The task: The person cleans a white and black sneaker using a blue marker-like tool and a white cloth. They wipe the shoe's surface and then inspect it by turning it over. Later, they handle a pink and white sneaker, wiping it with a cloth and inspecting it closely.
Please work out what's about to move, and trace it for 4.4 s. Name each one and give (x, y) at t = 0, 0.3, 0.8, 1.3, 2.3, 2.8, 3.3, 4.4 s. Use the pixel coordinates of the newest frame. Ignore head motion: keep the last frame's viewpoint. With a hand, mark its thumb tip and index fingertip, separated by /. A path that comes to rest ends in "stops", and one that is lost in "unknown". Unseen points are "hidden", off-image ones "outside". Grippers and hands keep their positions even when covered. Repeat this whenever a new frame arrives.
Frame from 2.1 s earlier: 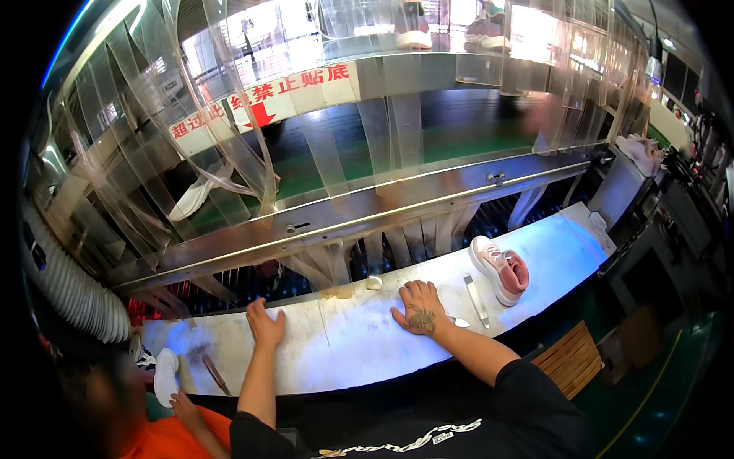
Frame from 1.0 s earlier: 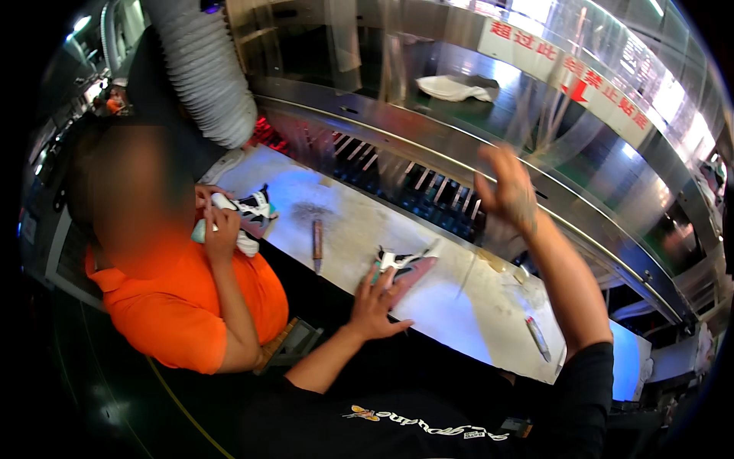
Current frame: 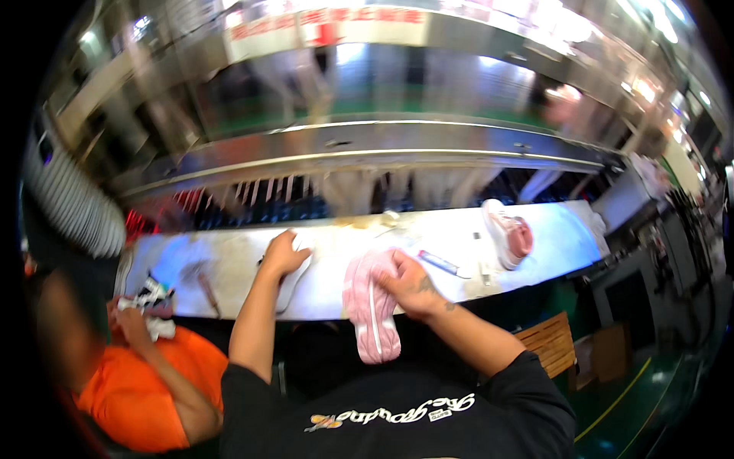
white, black and mauve sneaker: (291, 279) (338, 264) (380, 274) (384, 292) stops
white sole with pink tread: (372, 305) (397, 318) (398, 330) (398, 335) (391, 333) stops
left hand: (309, 251)/(299, 239) (321, 276)/(312, 258) (378, 309)/(378, 284) (404, 343)/(386, 332) (389, 335)/(371, 330) stops
right hand: (371, 272)/(373, 262) (396, 298)/(391, 287) (408, 321)/(408, 309) (411, 335)/(414, 324) (399, 336)/(408, 324) (398, 333)/(407, 322) (399, 335)/(409, 323) (404, 322)/(415, 315)

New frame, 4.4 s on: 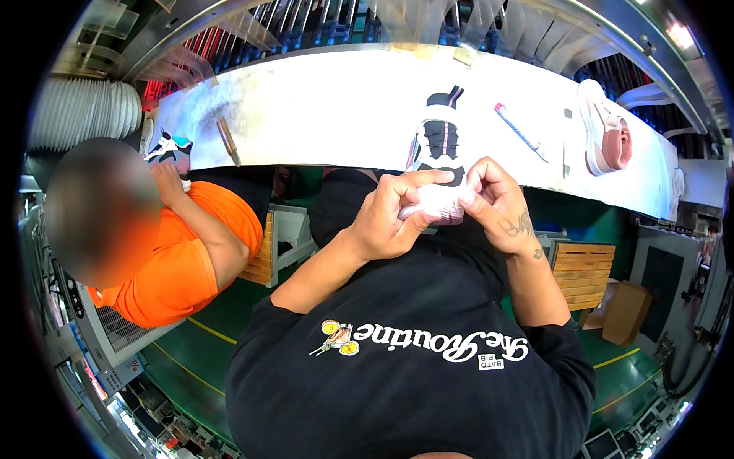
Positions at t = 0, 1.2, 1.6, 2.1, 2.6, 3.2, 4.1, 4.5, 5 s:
white, black and mauve sneaker: (439, 149) (437, 151) (430, 151) (439, 153) (449, 150) (449, 153) (450, 157) (456, 159) (463, 160)
white sole with pink tread: (435, 213) (448, 208) (439, 216) (444, 200) (453, 197) (452, 204) (456, 207) (461, 211) (467, 205)
left hand: (435, 213)/(412, 196) (452, 219)/(429, 195) (451, 224)/(432, 206) (447, 215)/(420, 187) (454, 207)/(429, 180) (451, 214)/(428, 192) (462, 217)/(433, 195) (463, 218)/(436, 196) (470, 212)/(446, 192)
right hand: (457, 199)/(474, 191) (461, 200)/(468, 169) (448, 207)/(454, 174) (468, 193)/(472, 164) (492, 188)/(490, 161) (492, 194)/(489, 165) (503, 197)/(496, 166) (501, 199)/(491, 173) (485, 202)/(498, 176)

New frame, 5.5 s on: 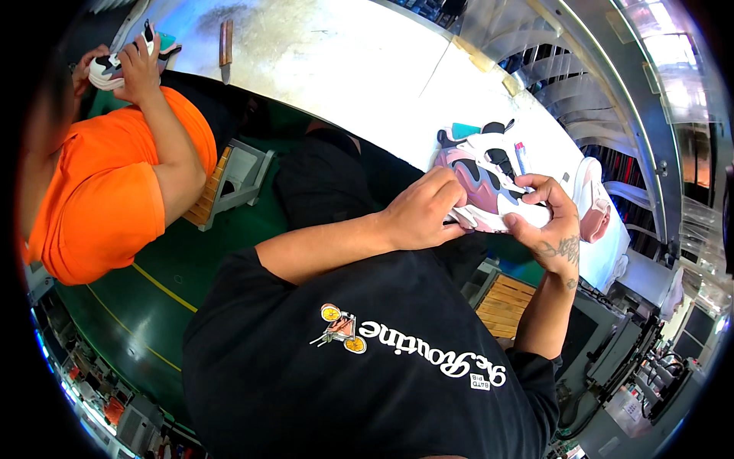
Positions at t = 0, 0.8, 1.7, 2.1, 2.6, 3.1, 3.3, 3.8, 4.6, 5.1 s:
white, black and mauve sneaker: (485, 176) (491, 176) (490, 192) (494, 185) (495, 187) (457, 158) (450, 162) (482, 186) (466, 183) (456, 162)
white sole with pink tread: (476, 219) (476, 215) (474, 234) (481, 228) (473, 226) (431, 210) (422, 206) (456, 242) (429, 235) (427, 203)
left hand: (464, 226)/(460, 203) (460, 214)/(458, 188) (466, 221)/(469, 197) (474, 220)/(479, 196) (465, 221)/(478, 192) (446, 220)/(453, 169) (437, 200)/(446, 160) (468, 248)/(468, 207) (431, 240)/(442, 213) (445, 185)/(444, 160)
right hand: (508, 219)/(528, 203) (505, 228)/(528, 210) (486, 251)/(520, 197) (482, 234)/(523, 191) (482, 235)/(520, 196) (421, 222)/(466, 181) (402, 215)/(445, 196) (441, 253)/(463, 251) (428, 249)/(461, 225) (393, 208)/(440, 197)

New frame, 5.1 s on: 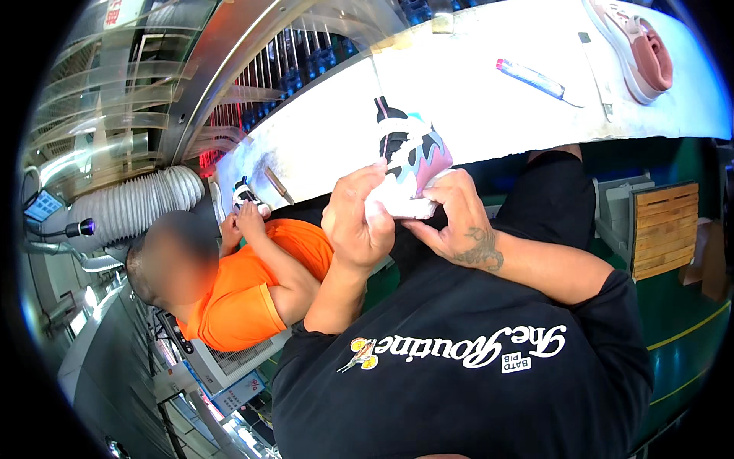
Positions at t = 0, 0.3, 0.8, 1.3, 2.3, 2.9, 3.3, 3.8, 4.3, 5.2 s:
white, black and mauve sneaker: (411, 158) (410, 152) (402, 147) (400, 146) (389, 148) (394, 158) (390, 162) stops
white sole with pink tread: (409, 209) (402, 205) (390, 192) (397, 192) (386, 187) (402, 195) (409, 200) (399, 210) (404, 206) (407, 203)
blue marker-like tool with magenta end: (534, 81) (534, 81) (534, 81) (534, 81) (534, 81) (534, 81) (452, 128) (427, 164) (414, 150) (421, 151)
left hand: (382, 196)/(379, 176) (427, 230)/(390, 175) (404, 206)/(367, 162) (394, 205)/(361, 153) (391, 200)/(346, 156) (399, 199)/(341, 171) (412, 205)/(350, 186) (413, 206)/(353, 189) (412, 207)/(358, 190) (412, 206)/(355, 183)
right hand: (413, 223)/(426, 194) (418, 212)/(431, 195) (402, 204)/(418, 172) (401, 203)/(409, 171) (399, 192)/(411, 162) (482, 108)/(492, 77) (455, 115)/(450, 115) (439, 167)/(422, 152) (420, 151)/(409, 144) (425, 156)/(413, 145)

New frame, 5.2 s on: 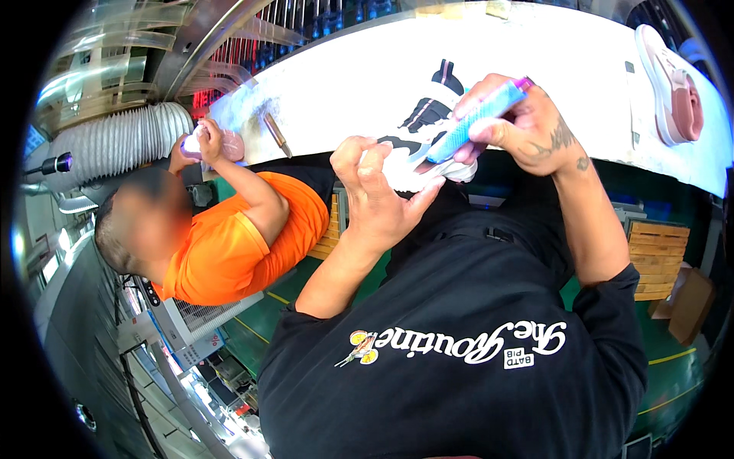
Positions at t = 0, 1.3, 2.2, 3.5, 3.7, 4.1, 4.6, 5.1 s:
white, black and mauve sneaker: (421, 132) (420, 127) (404, 132) (421, 122) (422, 121) (460, 127) (501, 165) (492, 178)
white sole with pink tread: (431, 176) (433, 173) (434, 172) (421, 161) (423, 159) (441, 167) (475, 209) (466, 219)
blue marker-like tool with magenta end: (476, 124) (474, 110) (445, 103) (560, 112) (564, 89) stops
left hand: (431, 180)/(384, 143) (427, 183)/(377, 140) (425, 181)/(388, 142) (393, 159)/(355, 128) (395, 154)/(354, 126) (384, 117)/(408, 116) (363, 131)/(415, 122) (368, 150)/(418, 135)
right hand: (474, 131)/(460, 117) (470, 108)/(461, 106) (436, 102)/(435, 119) (555, 97)/(571, 90) (520, 122)/(532, 96) (493, 138)/(490, 102) (605, 179)/(606, 129) (605, 188)/(602, 140)

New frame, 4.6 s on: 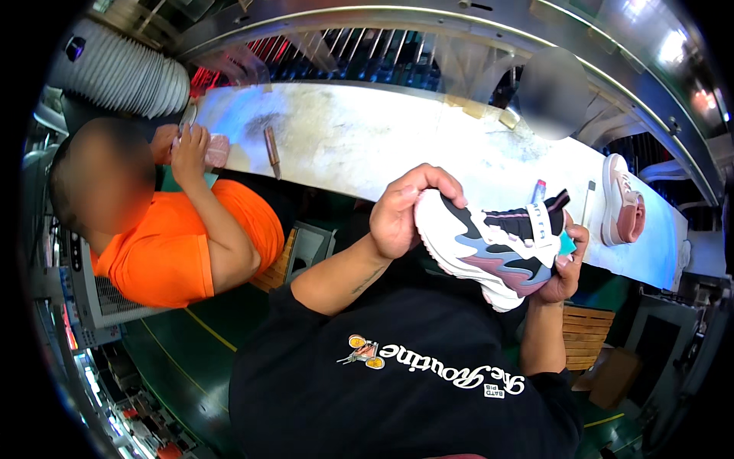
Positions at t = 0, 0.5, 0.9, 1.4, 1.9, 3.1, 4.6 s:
white, black and mauve sneaker: (495, 241) (486, 249) (482, 256) (500, 233) (505, 182) (459, 178) (460, 177)
white sole with pink tread: (468, 270) (458, 277) (455, 283) (476, 257) (468, 166) (432, 167) (438, 168)
left hand: (410, 187)/(448, 194) (404, 203)/(446, 204) (403, 216)/(437, 219) (425, 183)/(451, 187) (462, 131)/(469, 141) (420, 140)/(432, 140) (431, 155)/(448, 147)
right hand: (560, 261)/(568, 228) (558, 268)/(564, 235) (557, 269)/(560, 236) (549, 254)/(551, 213) (508, 183)/(530, 169) (468, 181)/(479, 170) (463, 191)/(477, 174)

